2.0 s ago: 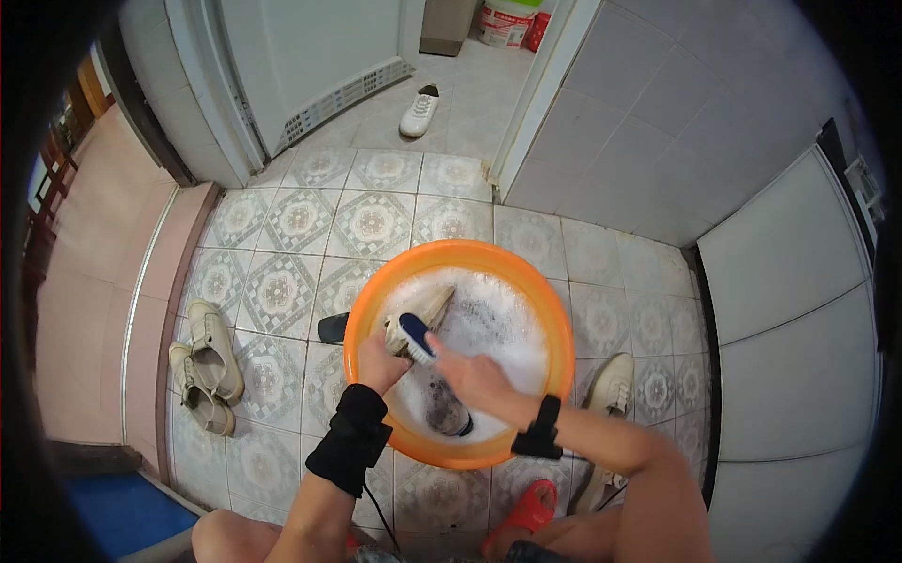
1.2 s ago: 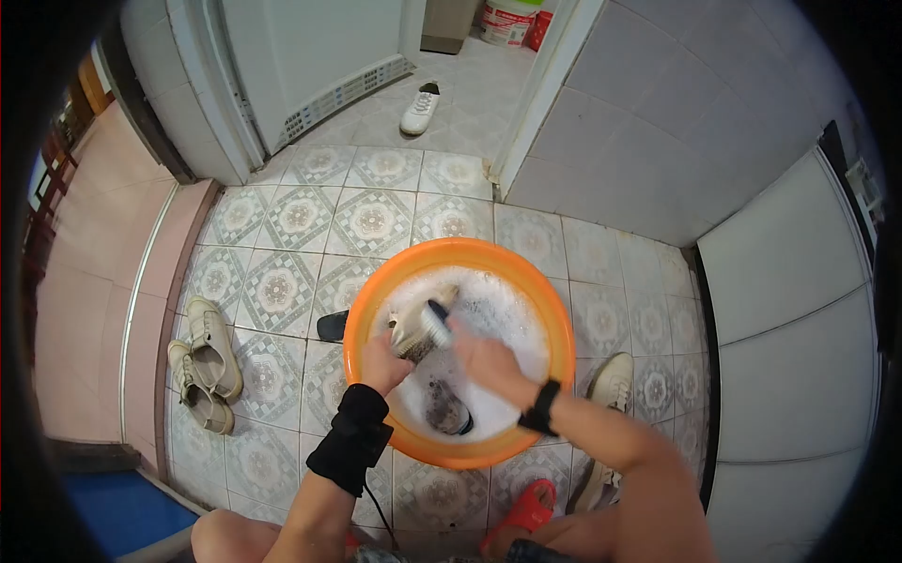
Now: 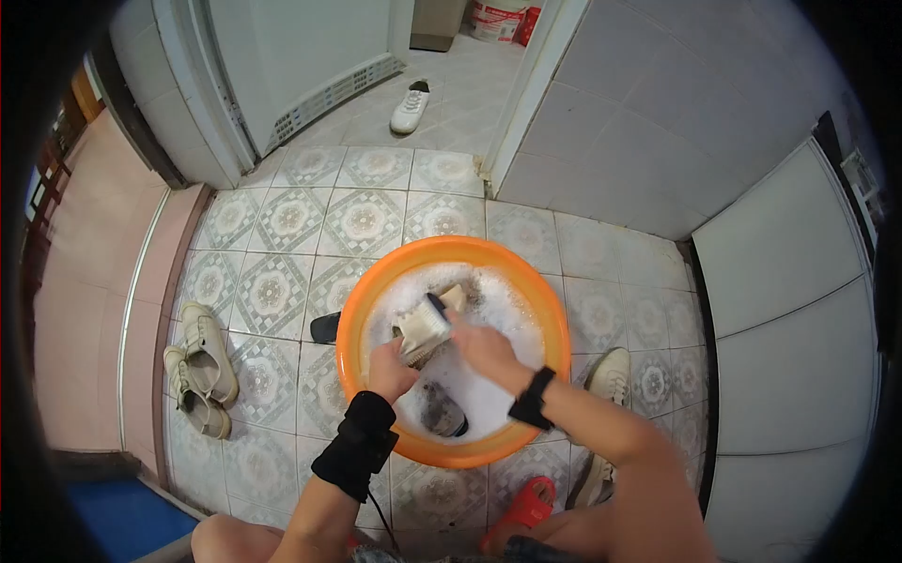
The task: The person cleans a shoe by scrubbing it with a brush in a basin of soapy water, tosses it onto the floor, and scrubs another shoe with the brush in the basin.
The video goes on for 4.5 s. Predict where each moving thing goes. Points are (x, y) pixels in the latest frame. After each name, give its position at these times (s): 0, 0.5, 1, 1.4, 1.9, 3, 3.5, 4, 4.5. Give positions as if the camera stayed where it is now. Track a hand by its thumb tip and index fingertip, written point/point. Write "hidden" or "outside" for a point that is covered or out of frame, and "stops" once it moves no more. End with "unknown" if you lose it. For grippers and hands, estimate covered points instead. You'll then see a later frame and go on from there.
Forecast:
blue and white scrub brush: (440, 312) (460, 315) (396, 337) (420, 326) (473, 292) (470, 316) (475, 314) (471, 308) (437, 336)
white sneaker with dark side stripes: (427, 325) (420, 313) (418, 315) (419, 318) (430, 321) (439, 331) (420, 342) (440, 334) (450, 331)
left hand: (413, 370)/(408, 343) (409, 356)/(395, 327) (412, 358)/(397, 334) (407, 366)/(393, 334) (408, 364)/(407, 336) (414, 374)/(421, 352) (457, 358)/(428, 348) (423, 328)/(444, 325) (414, 323)/(442, 320)
right hand: (456, 338)/(453, 313) (477, 336)/(473, 321) (426, 358)/(419, 329) (448, 347)/(440, 324) (483, 310)/(483, 288) (483, 338)/(479, 318) (482, 330)/(483, 315) (474, 335)/(471, 313) (460, 359)/(457, 330)

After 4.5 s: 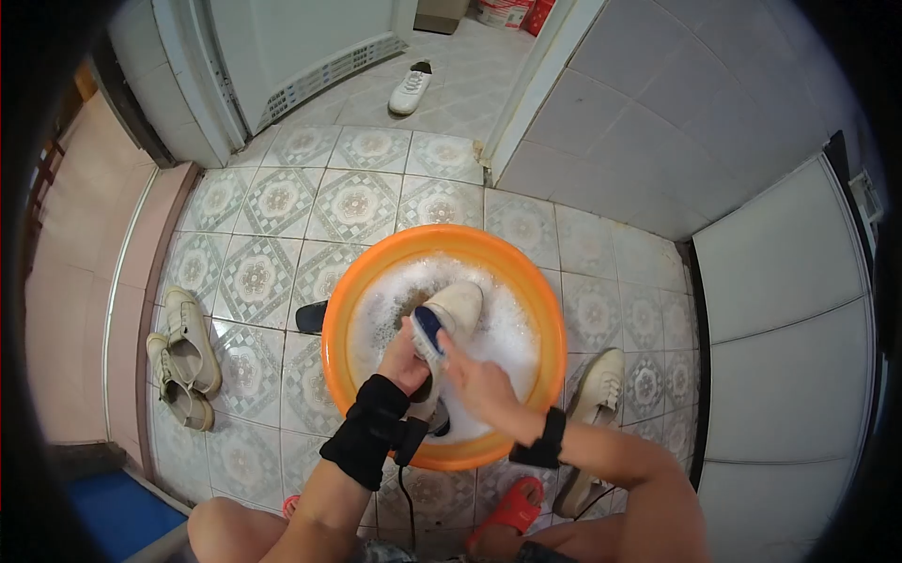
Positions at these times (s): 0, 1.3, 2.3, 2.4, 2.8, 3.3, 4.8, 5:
blue and white scrub brush: (430, 334) (487, 269) (488, 273) (497, 279) (506, 283) (452, 306) (446, 294) (468, 299)
white sneaker with dark side stripes: (443, 327) (444, 313) (434, 321) (426, 334) (428, 337) (418, 329) (450, 309) (448, 315)
left hand: (405, 317)/(435, 315) (402, 298)/(438, 293) (435, 312)/(453, 307) (452, 328)/(455, 328) (468, 350)/(462, 343) (453, 339)/(439, 345) (406, 292)/(440, 284) (404, 294)/(442, 288)
right hand: (454, 359)/(451, 328) (493, 308)/(494, 275) (497, 312)/(494, 281) (511, 304)/(511, 274) (512, 309)/(509, 280) (481, 338)/(481, 305) (470, 340)/(465, 299) (487, 344)/(486, 305)

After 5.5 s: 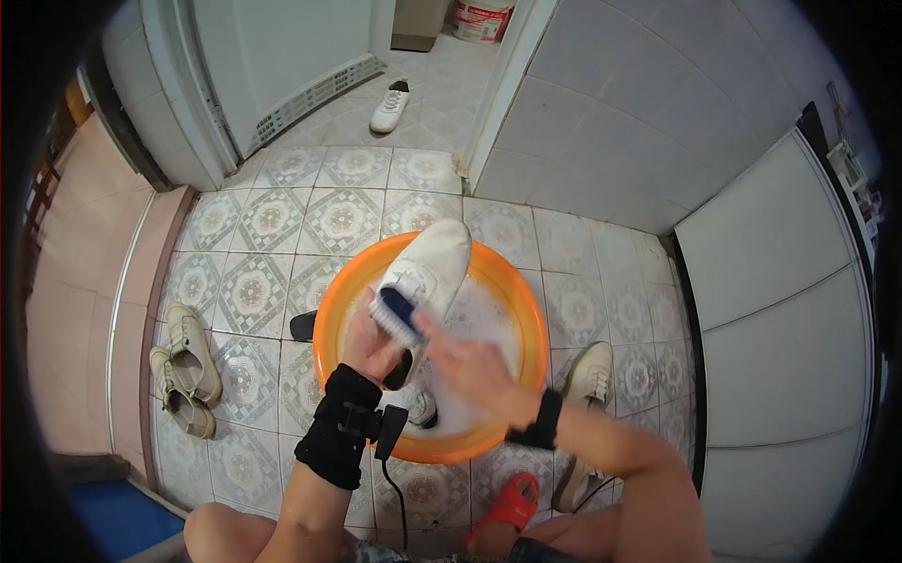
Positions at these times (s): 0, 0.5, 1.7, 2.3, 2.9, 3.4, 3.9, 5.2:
blue and white scrub brush: (402, 318) (472, 251) (495, 265) (510, 244) (476, 314) (420, 278) (370, 337) (399, 302)
white sneaker with dark side stripes: (420, 293) (425, 304) (441, 319) (436, 316) (384, 329) (398, 325) (401, 318) (395, 333)
left hand: (371, 289)/(407, 278) (385, 290)/(417, 279) (403, 303)/(433, 302) (361, 306)/(368, 321) (367, 358)/(366, 324) (377, 352)/(375, 332) (371, 356)/(372, 326) (384, 348)/(386, 334)
right hand: (437, 351)/(424, 316) (483, 287)/(485, 251) (486, 281)/(486, 276) (505, 265)/(501, 274) (484, 327)/(490, 319) (431, 301)/(428, 276) (397, 367)/(385, 339) (413, 326)/(410, 303)

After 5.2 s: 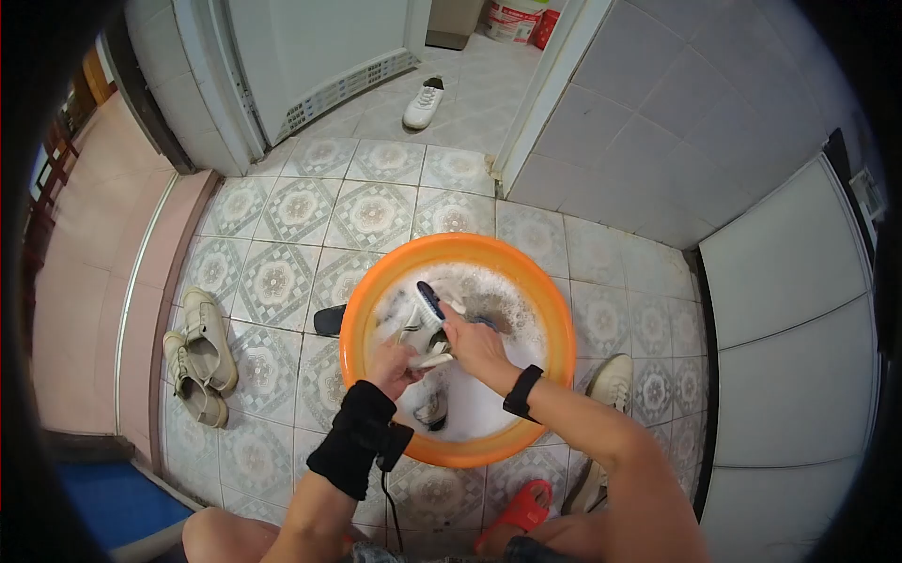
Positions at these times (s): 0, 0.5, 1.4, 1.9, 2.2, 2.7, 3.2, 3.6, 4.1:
blue and white scrub brush: (433, 304) (450, 294) (427, 309) (448, 311) (425, 320) (468, 311) (479, 318) (498, 326) (439, 325)
left hand: (415, 350)/(418, 335) (415, 338)/(416, 316) (413, 313)/(412, 289) (419, 318)/(420, 295) (415, 322)/(420, 297) (405, 320)/(414, 298) (434, 309)/(376, 282) (422, 344)/(421, 308) (436, 342)/(435, 306)
right hand: (446, 330)/(444, 306) (465, 315)/(463, 292) (449, 306)/(466, 328) (471, 300)/(479, 319) (453, 302)/(459, 322) (486, 304)/(494, 329) (497, 315)/(508, 344) (507, 331)/(526, 344) (477, 299)/(495, 318)

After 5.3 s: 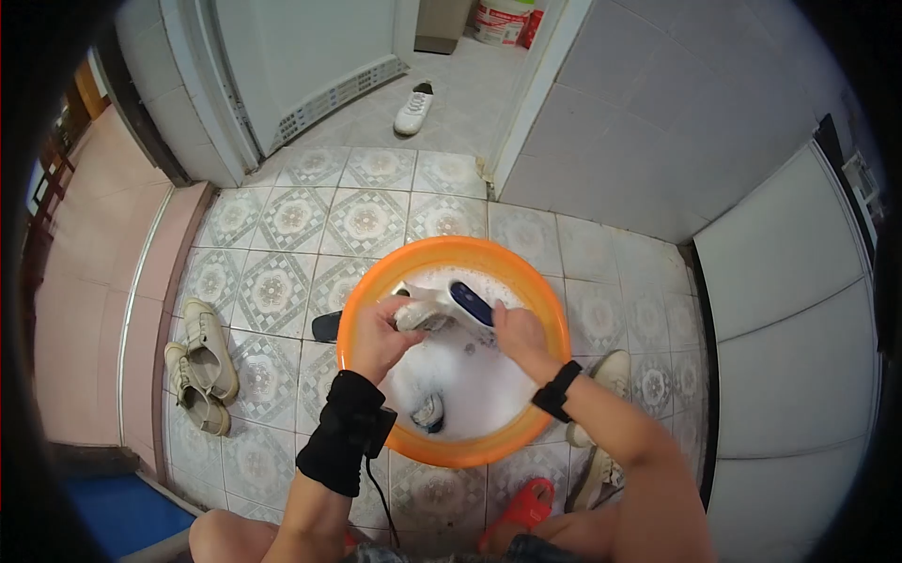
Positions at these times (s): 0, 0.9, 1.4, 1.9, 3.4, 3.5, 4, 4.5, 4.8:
blue and white scrub brush: (474, 305) (468, 299) (484, 300) (415, 335) (492, 325) (484, 320) (438, 321) (401, 356) (441, 329)
white sneaker with dark side stripes: (428, 311) (422, 315) (425, 317) (430, 317) (419, 334) (423, 334) (418, 345) (424, 333) (416, 338)
left hand: (423, 337)/(422, 309) (414, 348)/(404, 328) (408, 346)/(404, 326) (381, 314)/(391, 313) (368, 326)/(386, 325) (370, 325)/(388, 323) (368, 333)/(383, 329) (356, 325)/(384, 320) (356, 324)/(374, 318)
right hand: (496, 304)/(506, 327) (471, 316)/(485, 331) (493, 310)/(504, 327) (430, 355)/(446, 366) (501, 327)/(511, 344) (495, 330)/(498, 351) (446, 340)/(465, 349) (426, 369)/(443, 375) (459, 344)/(474, 358)

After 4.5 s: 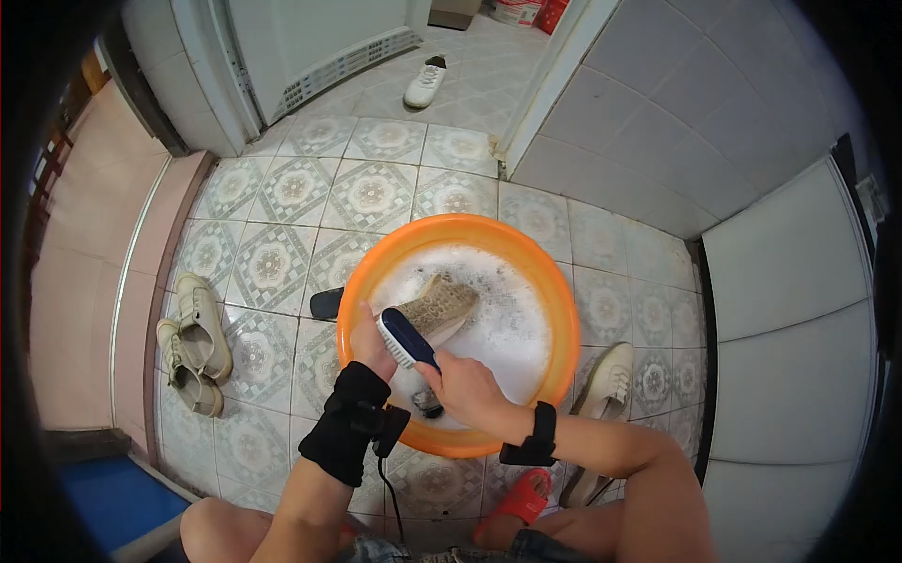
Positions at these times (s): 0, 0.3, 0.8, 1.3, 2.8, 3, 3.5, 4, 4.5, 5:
blue and white scrub brush: (406, 341) (448, 312) (405, 338) (436, 307) (478, 291) (477, 303) (442, 318) (449, 288) (466, 271) (491, 312)
white sneaker with dark side stripes: (430, 315) (421, 320) (429, 313) (423, 322) (440, 338) (447, 351) (457, 374) (448, 341) (448, 335) (422, 345)
left hand: (358, 304)/(387, 300) (358, 303)/(377, 297) (361, 308)/(377, 304) (368, 313)/(390, 307) (432, 332)/(433, 341) (461, 338)/(451, 335) (451, 360)/(454, 325) (450, 342)/(450, 315) (455, 340)/(449, 311) (421, 326)/(411, 290)
right hand: (432, 355)/(449, 362) (467, 329)/(481, 344) (428, 351)/(446, 359) (444, 325)/(461, 340) (484, 302)/(496, 321) (483, 314)/(496, 334) (454, 336)/(470, 345) (464, 309)/(481, 319) (478, 286)/(483, 303) (483, 322)/(494, 333)

